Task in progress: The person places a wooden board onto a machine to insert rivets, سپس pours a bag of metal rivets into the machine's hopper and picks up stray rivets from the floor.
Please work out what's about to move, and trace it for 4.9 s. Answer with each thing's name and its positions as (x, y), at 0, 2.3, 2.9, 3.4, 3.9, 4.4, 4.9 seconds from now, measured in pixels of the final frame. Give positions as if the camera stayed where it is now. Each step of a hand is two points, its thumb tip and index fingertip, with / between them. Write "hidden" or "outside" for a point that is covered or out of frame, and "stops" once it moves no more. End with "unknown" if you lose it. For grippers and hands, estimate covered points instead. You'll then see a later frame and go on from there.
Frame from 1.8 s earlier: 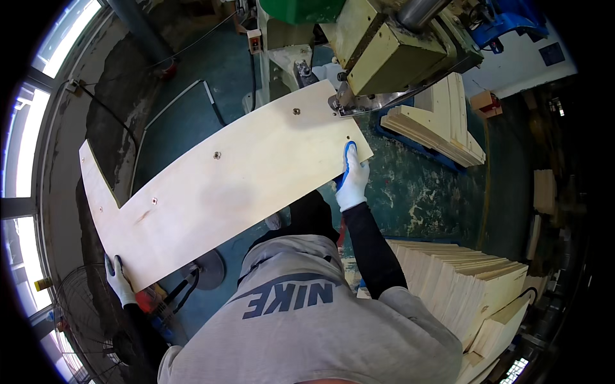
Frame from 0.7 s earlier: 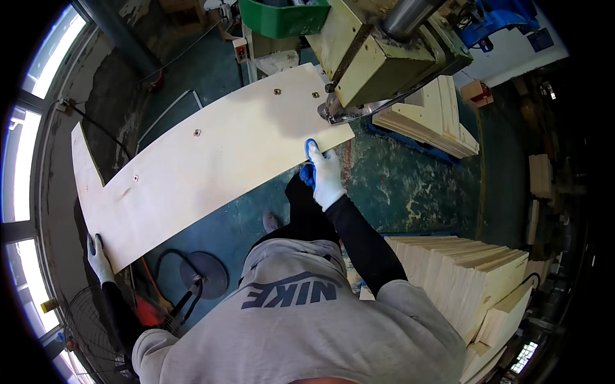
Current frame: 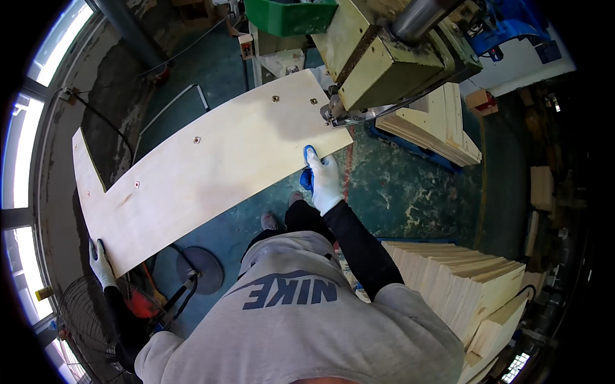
L-shaped plywood board: (204, 171) (453, 113) (438, 102) (438, 98) (439, 93) (439, 93) (428, 110)
left hand: (98, 243)/(92, 239) (441, 116)/(436, 111) (435, 112)/(429, 107) (448, 119)/(448, 112) (457, 137)/(456, 133) (458, 140)/(460, 135) (415, 112)/(409, 99)
right hand: (309, 149)/(307, 153) (477, 129)/(475, 123) (449, 130)/(449, 129) (450, 148)/(450, 152) (454, 145)/(450, 147) (452, 149)/(449, 153) (438, 147)/(435, 149)

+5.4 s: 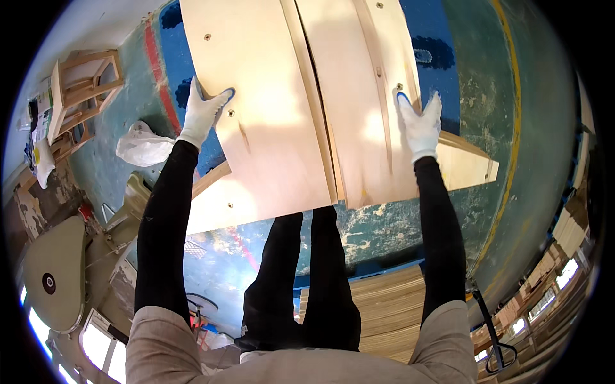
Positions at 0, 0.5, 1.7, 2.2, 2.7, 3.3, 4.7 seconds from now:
L-shaped plywood board: (264, 110) (272, 104) (237, 70) stops
L-shaped plywood board with dark streak: (363, 106) (365, 96) (355, 27) stops
left hand: (231, 94)/(213, 77) (247, 94)/(215, 76) (289, 335)/(292, 330) (222, 334)/(224, 329) (205, 341)/(210, 335) (172, 318)/(172, 309) (105, 172)/(105, 172)
right hand: (399, 98)/(436, 93) (393, 83)/(420, 78) (162, 329)/(156, 317) unknown

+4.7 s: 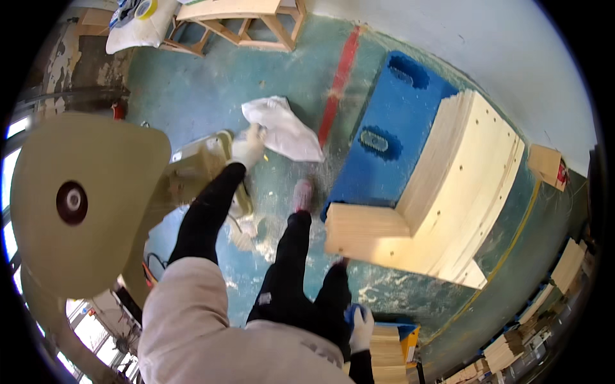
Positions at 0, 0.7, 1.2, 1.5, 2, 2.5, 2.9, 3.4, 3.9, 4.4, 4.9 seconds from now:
white woven rivet bag: (283, 130) (289, 135) (232, 228) outside outside outside hidden hidden hidden hidden hidden
left hand: (265, 131)/(259, 128) (282, 131)/(279, 129) unknown
right hand: (358, 308)/(355, 303) (350, 309)/(347, 305) (347, 303)/(369, 264) (388, 318)/(418, 295) (469, 367)/(474, 359) unknown

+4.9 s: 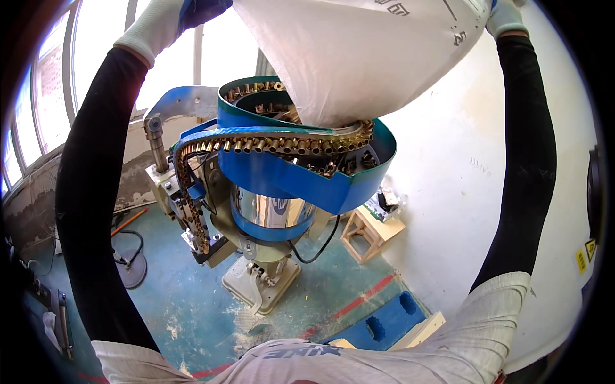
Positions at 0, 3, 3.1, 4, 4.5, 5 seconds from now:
white woven rivet bag: (360, 53) (100, 296) (118, 273) hidden (27, 250) (32, 220)
left hand: outside (79, 301)/(83, 298) (98, 319)/(100, 321) unknown
right hand: outside (103, 266)/(107, 262) (121, 255)/(125, 250) (33, 290)/(32, 285) (26, 250)/(27, 252) (32, 220)/(34, 221)

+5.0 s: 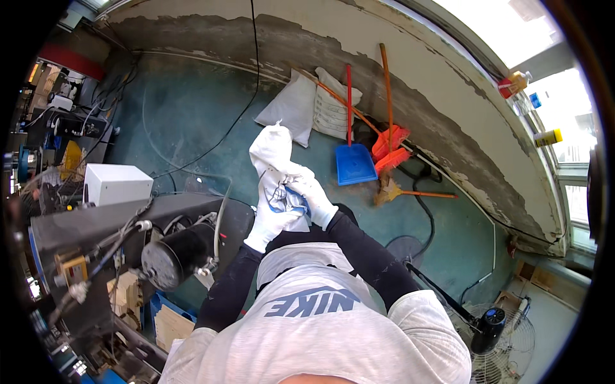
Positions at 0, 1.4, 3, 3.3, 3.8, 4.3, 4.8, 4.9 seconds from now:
white woven rivet bag: (279, 173) (264, 143) (293, 111) (289, 111) (350, 126) (357, 94) (313, 123) (317, 124)
printed off-white woven sack: (333, 106) (333, 106) (333, 106) (333, 106) (333, 106) (324, 103) (318, 105) (317, 103)
left hand: (298, 210)/(273, 176) (275, 152)/(262, 147) (296, 129)/(288, 113) (294, 129)/(286, 114) (319, 108)/(318, 95) (306, 100)/(307, 97) (298, 107)/(298, 109) (302, 109)/(302, 109)
right hand: (287, 183)/(284, 170) (305, 94)/(308, 91) (413, 111)/(436, 118) (405, 112)/(428, 119) (341, 129)/(349, 123) (345, 101)/(358, 89) (315, 126)/(319, 118) (316, 129)/(320, 120)

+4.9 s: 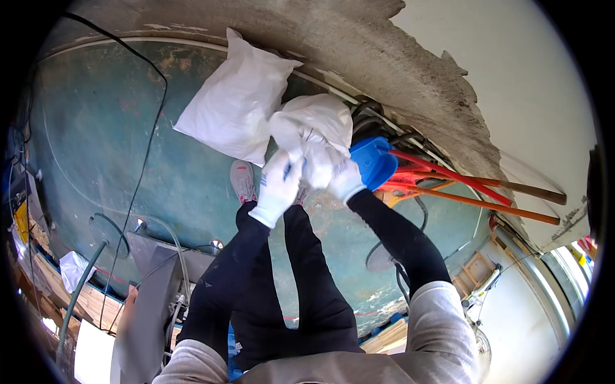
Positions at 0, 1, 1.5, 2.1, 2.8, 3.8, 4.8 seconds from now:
printed off-white woven sack: (315, 121) (308, 105) stops
left hand: (298, 163)/(296, 161) (255, 240)/(253, 235) (303, 305)/(302, 300) (335, 312)/(334, 307) (249, 268)/(245, 268) (307, 282)/(305, 281) (325, 310)/(324, 308)
right hand: (315, 169)/(320, 147) (385, 249)/(385, 243) (349, 302)/(348, 297) (341, 289)/(341, 285) (311, 256)/(318, 256) (318, 253)/(322, 250) (337, 292)/(335, 288)

